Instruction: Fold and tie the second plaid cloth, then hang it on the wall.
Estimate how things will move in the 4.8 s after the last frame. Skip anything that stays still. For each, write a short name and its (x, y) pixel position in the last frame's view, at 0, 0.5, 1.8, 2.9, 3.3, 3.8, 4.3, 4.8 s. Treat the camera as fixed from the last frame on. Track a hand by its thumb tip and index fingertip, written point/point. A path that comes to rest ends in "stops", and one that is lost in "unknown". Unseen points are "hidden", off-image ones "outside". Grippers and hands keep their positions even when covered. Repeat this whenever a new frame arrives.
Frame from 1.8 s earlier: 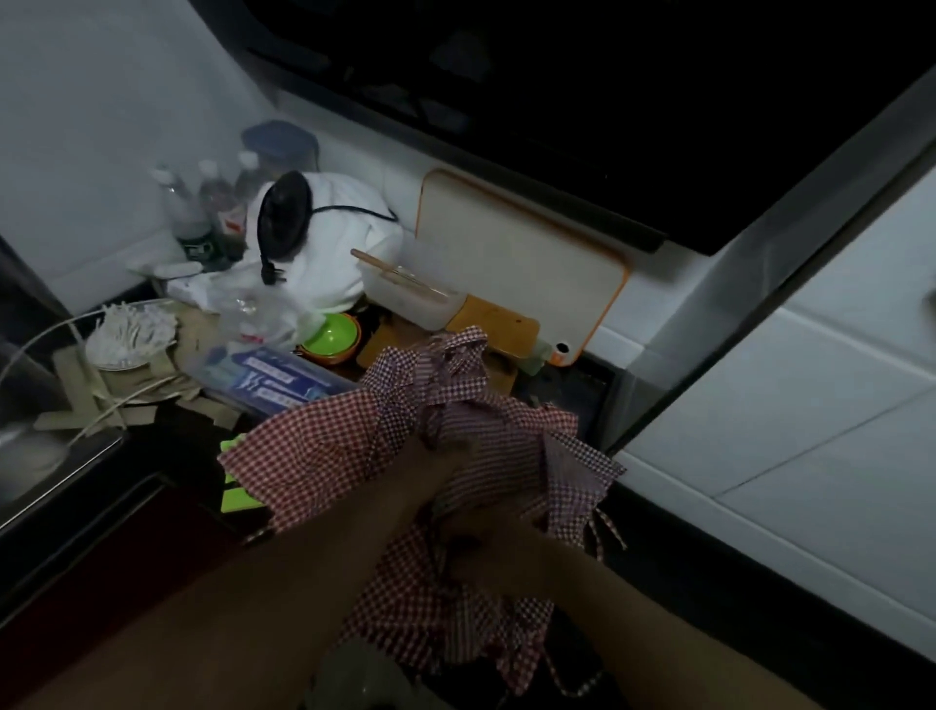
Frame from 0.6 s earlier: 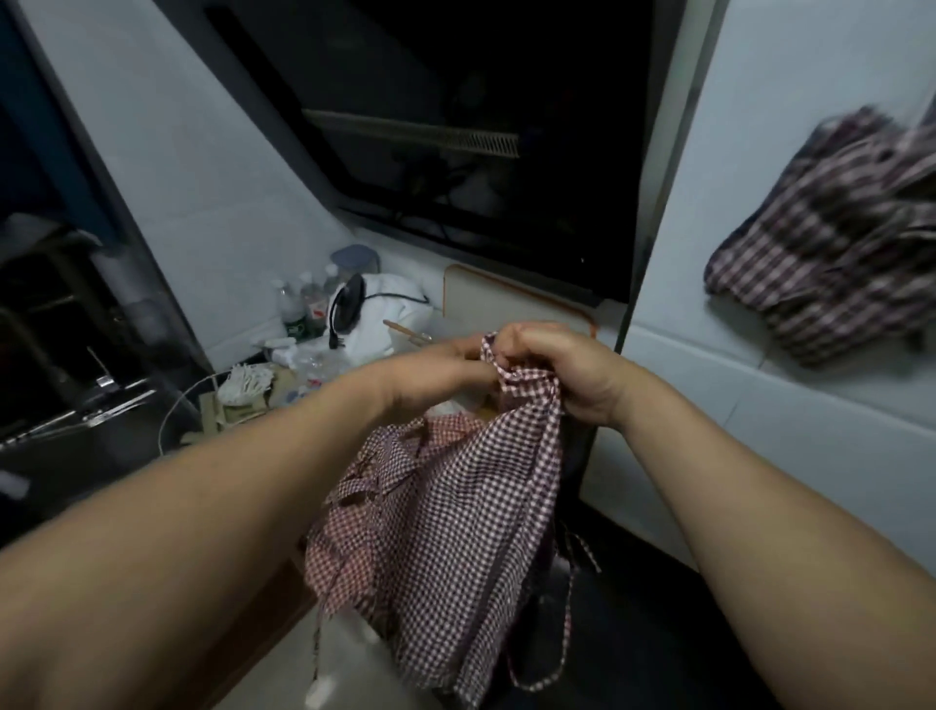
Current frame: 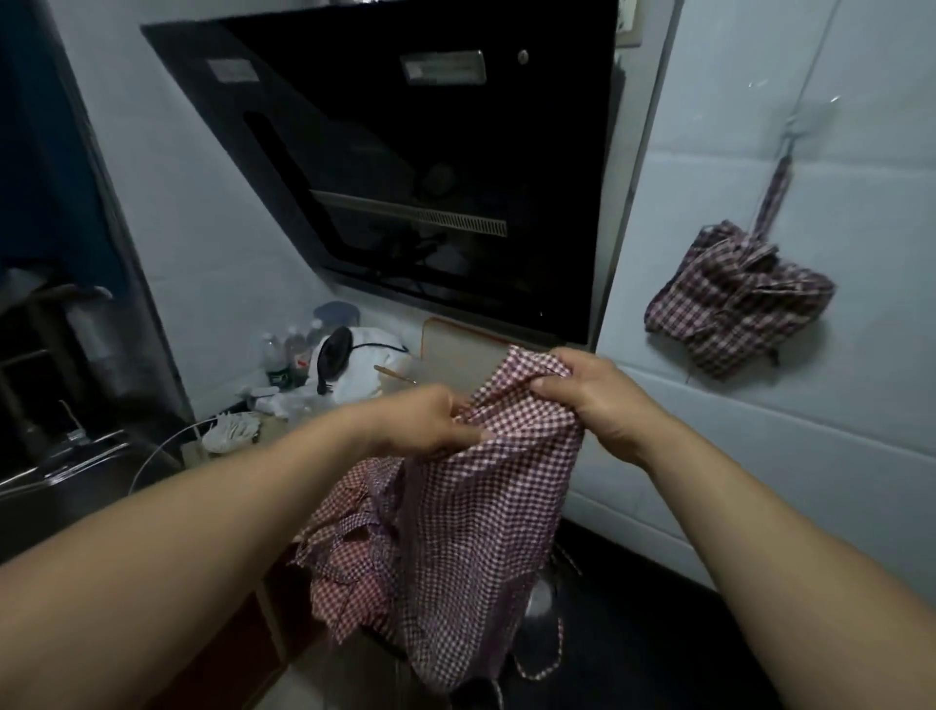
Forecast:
maroon and white checked apron: (483, 520) (476, 669) outside outside outside outside outside outside
left hand: (494, 434)/(481, 443) (606, 529)/(565, 528) outside outside outside outside outside outside
right hand: (530, 383)/(526, 379) (606, 504)/(598, 510) outside outside outside outside outside outside

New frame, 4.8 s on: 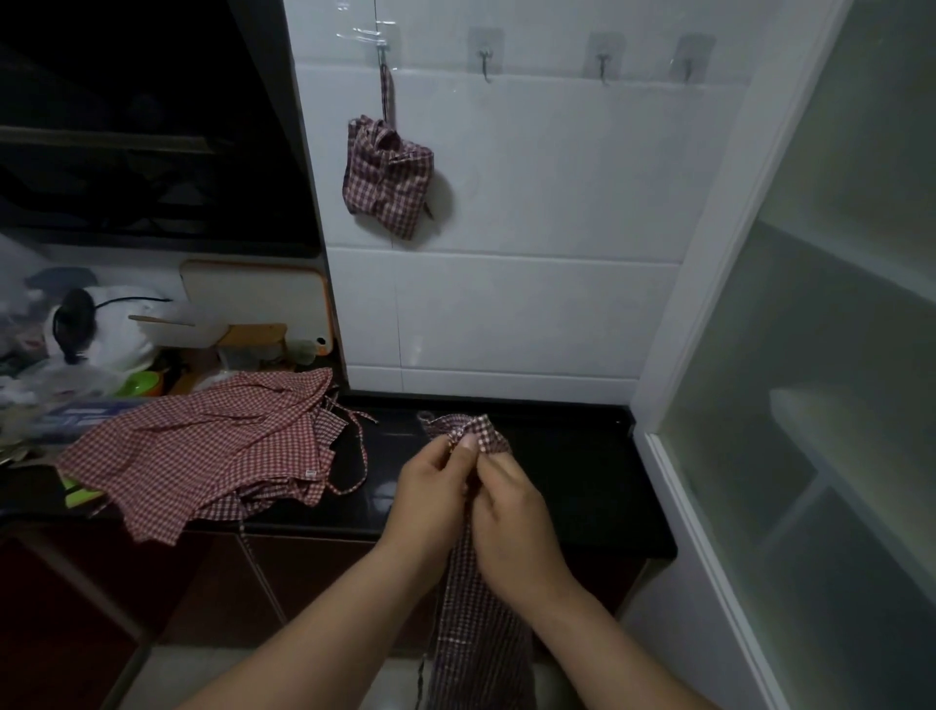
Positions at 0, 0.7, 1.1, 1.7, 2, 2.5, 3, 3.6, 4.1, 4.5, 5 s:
maroon and white checked apron: (475, 608) (416, 558) (332, 550) (353, 504) (385, 467) (419, 459) (418, 458) (412, 447) (432, 446) (410, 460) (428, 465)
left hand: (470, 439)/(488, 456) (363, 423)/(376, 451) (254, 415)/(276, 437) (246, 369)/(272, 382) (269, 342)/(292, 354) (297, 301)/(320, 317) (300, 295)/(329, 306) (283, 290)/(319, 304) (432, 270)/(439, 272) (434, 280)/(435, 289) (440, 297)/(436, 303)
right hand: (475, 480)/(445, 456) (444, 492)/(435, 469) (441, 543)/(434, 527) (479, 410)/(480, 387) (516, 343)/(525, 351) (553, 305)/(559, 316) (567, 307)/(558, 315) (568, 293)/(552, 299) (446, 269)/(443, 266) (428, 284)/(443, 284) (444, 263)/(445, 320)

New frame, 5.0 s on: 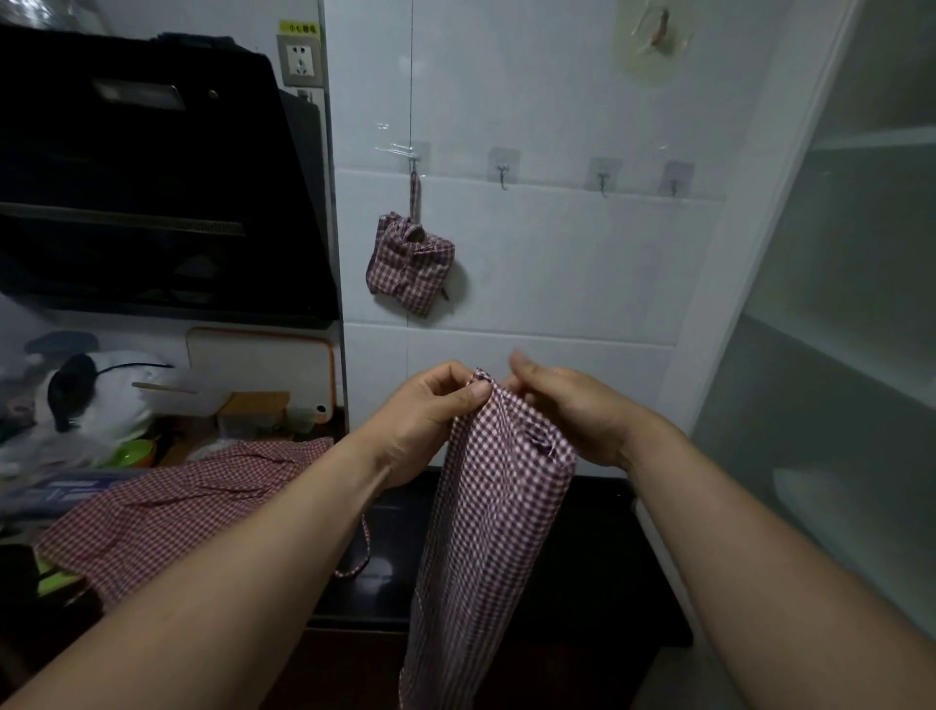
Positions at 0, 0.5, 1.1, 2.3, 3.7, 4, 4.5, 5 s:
maroon and white checked apron: (478, 556) (498, 557) (508, 524) (526, 509) (559, 517) (562, 517) (531, 515) (500, 509)
left hand: (488, 390)/(484, 396) (492, 403)/(496, 410) (481, 498)/(478, 471) (500, 479)/(492, 456) (512, 498)/(522, 485) (509, 499)/(517, 517) (474, 528)/(475, 541) (453, 484)/(423, 502)
right hand: (498, 362)/(486, 409) (496, 412)/(506, 408) (510, 364)/(520, 364) (524, 356)/(531, 355) (573, 356)/(569, 359) (586, 347)/(581, 350) (648, 342)/(653, 353) (652, 436)/(655, 445)

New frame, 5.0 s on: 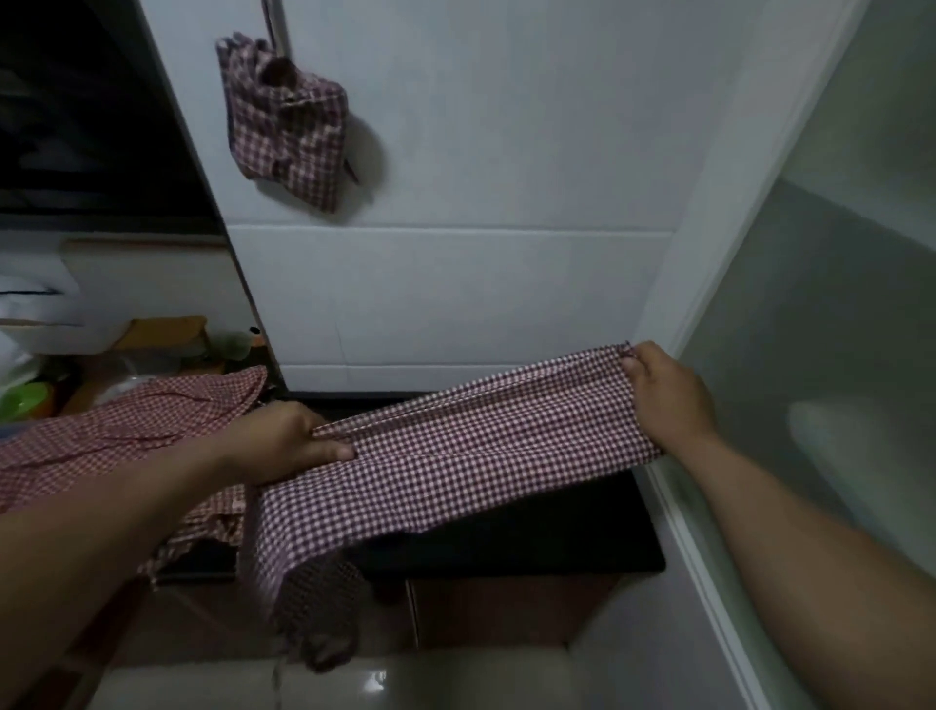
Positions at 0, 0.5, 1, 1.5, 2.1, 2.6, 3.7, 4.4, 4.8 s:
maroon and white checked apron: (424, 468) (413, 460) (429, 471) (443, 448) (399, 461) (388, 454) (394, 471) (370, 460) (375, 461)
left hand: (354, 447)/(328, 461) (393, 429)/(377, 415) (484, 485)/(480, 454) (355, 492)/(347, 466) (287, 502)/(300, 506) (274, 447)/(272, 449) (256, 469)/(257, 457) (286, 411)/(275, 409) (260, 414)/(254, 401)
right hand: (629, 365)/(632, 376) (614, 423)/(616, 438) (574, 444)/(578, 425) (468, 446)/(473, 451) (334, 485)/(317, 478) (322, 469)/(311, 460) (334, 433)/(335, 435) (310, 428)/(313, 427) (365, 401)/(377, 400)

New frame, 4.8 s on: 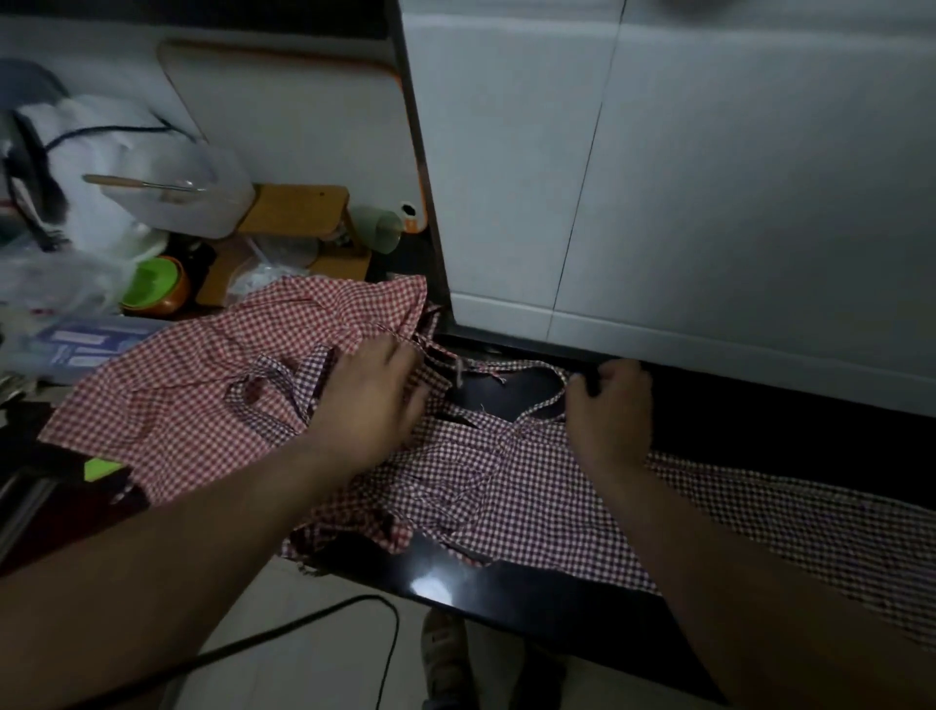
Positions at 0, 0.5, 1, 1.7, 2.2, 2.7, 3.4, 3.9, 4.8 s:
maroon and white checked apron: (600, 505) (573, 490) (517, 474) (519, 500) (676, 539) (657, 533) (734, 539) (741, 541) (770, 539)
left hand: (427, 391)/(417, 364) (273, 361)/(240, 331) (272, 387)/(257, 389) (225, 323)/(232, 301) (454, 506)/(473, 470) (437, 460)/(421, 448) (565, 479)/(562, 475) (543, 504)/(540, 455) (517, 524)/(513, 470)
right hand: (578, 379)/(595, 377) (473, 449)/(473, 433) (292, 409)/(322, 381) (288, 351)/(298, 344) (559, 492)/(590, 467) (503, 490)/(520, 445) (632, 477)/(611, 461) (590, 469)/(577, 457) (632, 507)/(623, 464)

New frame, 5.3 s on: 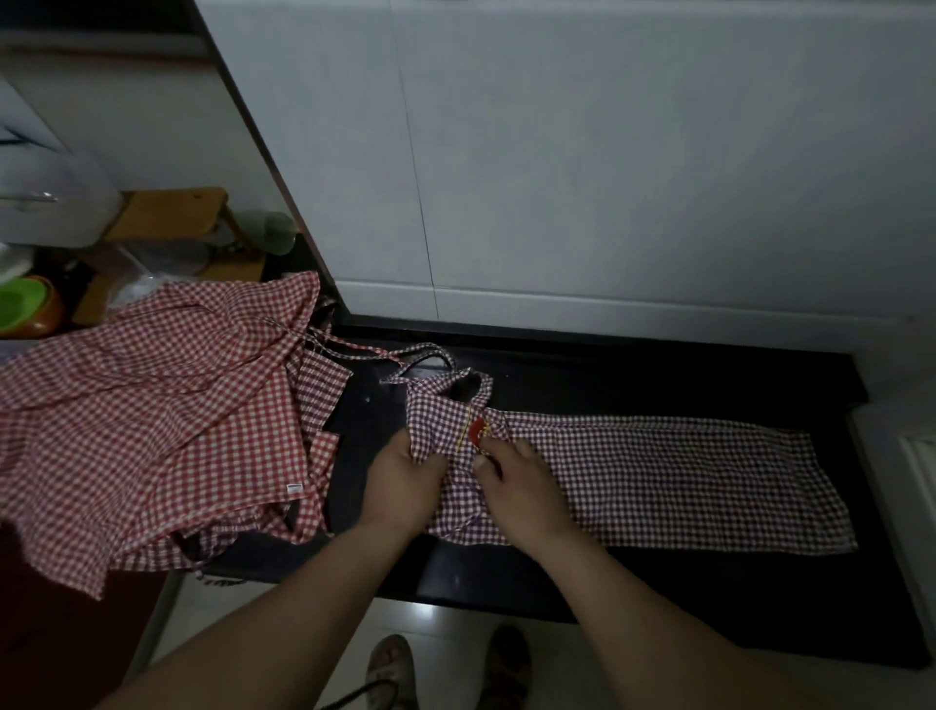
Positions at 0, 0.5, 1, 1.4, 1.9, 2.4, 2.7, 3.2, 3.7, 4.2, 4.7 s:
maroon and white checked apron: (622, 480) (616, 481) (591, 478) (599, 477) (602, 480) (598, 484) (614, 486) (631, 483) (621, 477) (637, 503) (638, 510)
left hand: (439, 458)/(440, 448) (451, 459)/(430, 415) (415, 423)/(402, 430) (468, 445)/(445, 426) (419, 454)/(398, 457) (484, 475)/(499, 444) (515, 482)/(511, 430) (512, 486)/(504, 433) (516, 454)/(501, 458) (561, 474)/(560, 438) (569, 478)/(536, 457)
right hand: (481, 457)/(483, 440) (481, 380)/(496, 376) (489, 426)/(476, 430) (517, 416)/(516, 397) (469, 470)/(474, 430) (497, 440)/(478, 450) (538, 453)/(529, 450) (558, 456)/(558, 448) (527, 438)/(520, 444) (591, 472)/(579, 463) (622, 476)/(617, 475)

